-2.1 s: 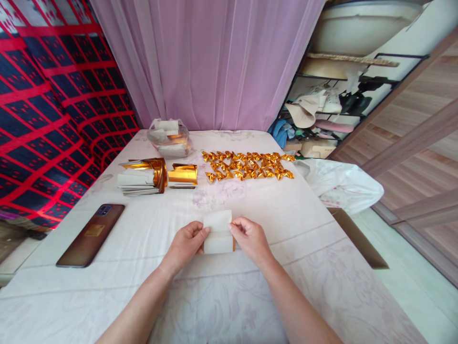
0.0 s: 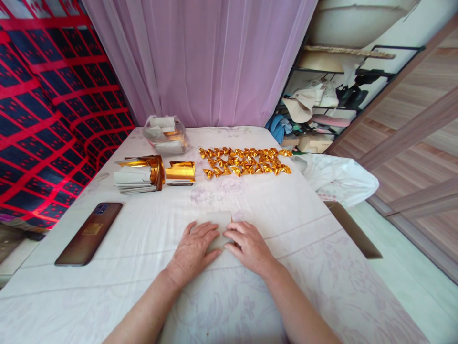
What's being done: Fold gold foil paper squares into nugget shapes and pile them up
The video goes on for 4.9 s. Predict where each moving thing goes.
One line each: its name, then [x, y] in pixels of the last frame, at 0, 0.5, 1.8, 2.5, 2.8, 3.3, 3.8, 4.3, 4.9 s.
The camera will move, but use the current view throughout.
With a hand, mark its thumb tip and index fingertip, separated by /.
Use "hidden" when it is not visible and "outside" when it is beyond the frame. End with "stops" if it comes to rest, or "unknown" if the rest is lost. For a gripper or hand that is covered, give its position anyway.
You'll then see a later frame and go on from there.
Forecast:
left hand: [218, 249]/[221, 237] [217, 242]/[220, 238] [220, 252]/[218, 237] [213, 232]/[215, 223] [209, 228]/[213, 221] [212, 232]/[216, 224] [219, 245]/[223, 232] stops
right hand: [227, 243]/[222, 237] [224, 249]/[221, 237] [228, 238]/[225, 240] [230, 228]/[232, 234] [231, 226]/[234, 234] stops

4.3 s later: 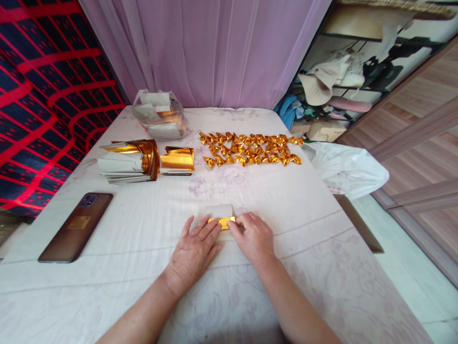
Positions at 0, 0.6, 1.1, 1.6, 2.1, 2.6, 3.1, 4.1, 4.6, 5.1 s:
right hand: [233, 219]/[237, 227] [233, 219]/[238, 227] [233, 219]/[238, 227] [232, 219]/[238, 227] [231, 224]/[236, 226] [232, 224]/[236, 226] [234, 223]/[232, 220] [232, 224]/[227, 220] stops

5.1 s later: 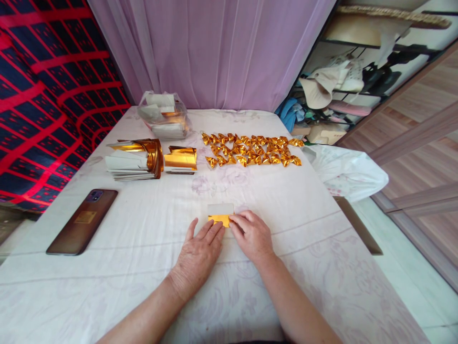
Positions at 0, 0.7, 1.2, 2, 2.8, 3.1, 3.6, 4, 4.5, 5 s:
left hand: [220, 241]/[225, 229] [220, 240]/[226, 228] [219, 241]/[226, 229] [219, 240]/[225, 229] [211, 239]/[216, 229] [210, 238]/[215, 229] [209, 237]/[215, 229] [209, 237]/[215, 229] [219, 244]/[220, 229] [217, 242]/[217, 230]

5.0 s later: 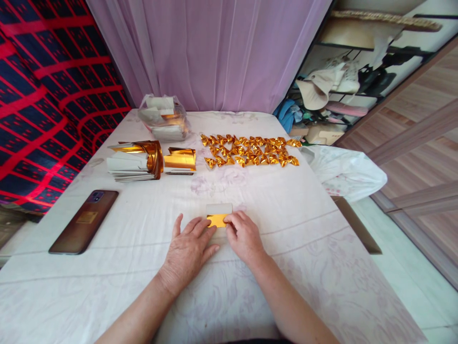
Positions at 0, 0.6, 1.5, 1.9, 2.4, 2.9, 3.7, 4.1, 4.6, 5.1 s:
left hand: [216, 241]/[216, 229] [206, 237]/[209, 229] [208, 237]/[210, 230] [203, 233]/[208, 228] [205, 225]/[209, 222] [212, 224]/[212, 225] [214, 232]/[217, 232] stops
right hand: [231, 225]/[224, 224] [231, 225]/[225, 224] [230, 226]/[224, 224] [229, 226]/[223, 225] [230, 227]/[223, 225] [224, 229]/[218, 226] [228, 234]/[222, 233] [226, 232]/[224, 233] stops

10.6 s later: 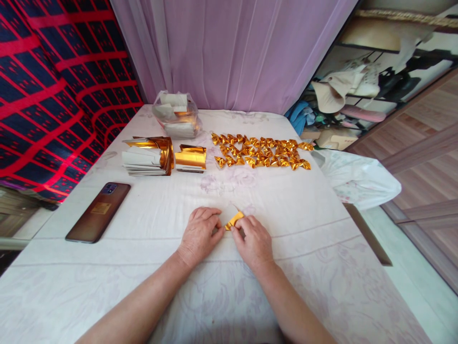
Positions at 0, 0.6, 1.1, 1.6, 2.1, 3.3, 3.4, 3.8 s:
left hand: [221, 228]/[219, 230] [216, 234]/[229, 227] [212, 235]/[227, 228] [207, 235]/[225, 228] [210, 237]/[224, 229] [221, 236]/[223, 234] [220, 235]/[223, 234] [219, 236]/[228, 231]

